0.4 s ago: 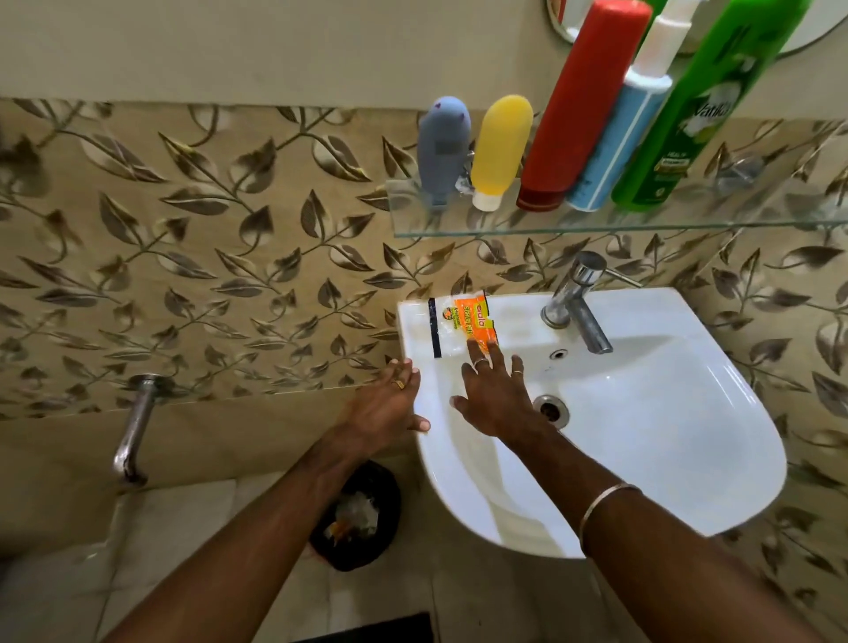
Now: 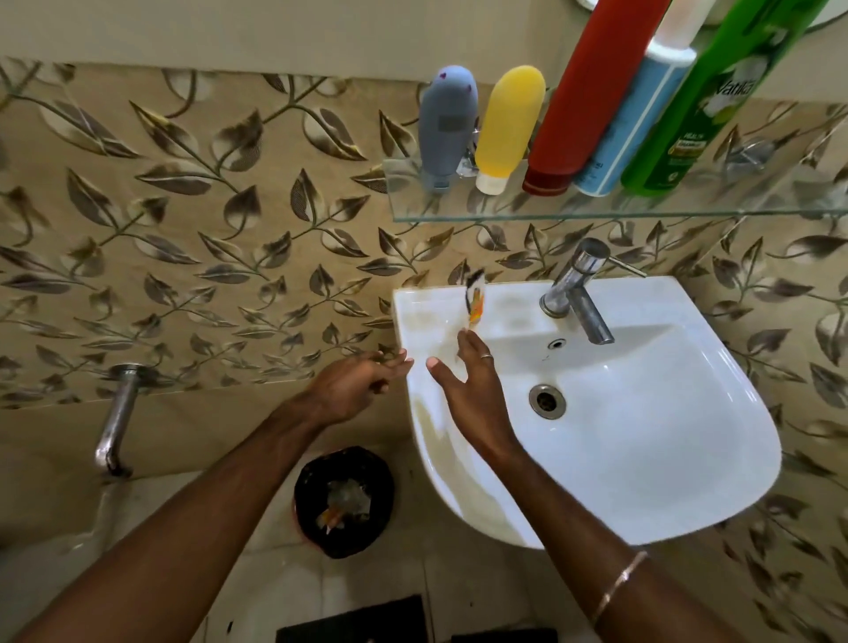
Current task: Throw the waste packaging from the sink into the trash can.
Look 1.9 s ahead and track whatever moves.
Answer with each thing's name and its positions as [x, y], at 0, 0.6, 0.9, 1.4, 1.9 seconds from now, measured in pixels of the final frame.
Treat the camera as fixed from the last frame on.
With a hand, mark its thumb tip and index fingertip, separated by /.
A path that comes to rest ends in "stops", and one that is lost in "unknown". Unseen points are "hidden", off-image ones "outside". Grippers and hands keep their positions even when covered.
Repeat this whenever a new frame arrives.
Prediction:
orange and white packaging wrapper: [474, 301] [393, 441] [374, 476] [347, 478] [332, 493]
left hand: [370, 389]/[414, 358] [347, 379]/[407, 361] [397, 395]/[416, 359] [395, 399]/[410, 361] [398, 413]/[410, 360]
right hand: [433, 358]/[460, 329] [375, 525]/[395, 472] [371, 528]/[381, 500] [344, 490]/[346, 486] [351, 473]/[360, 460]

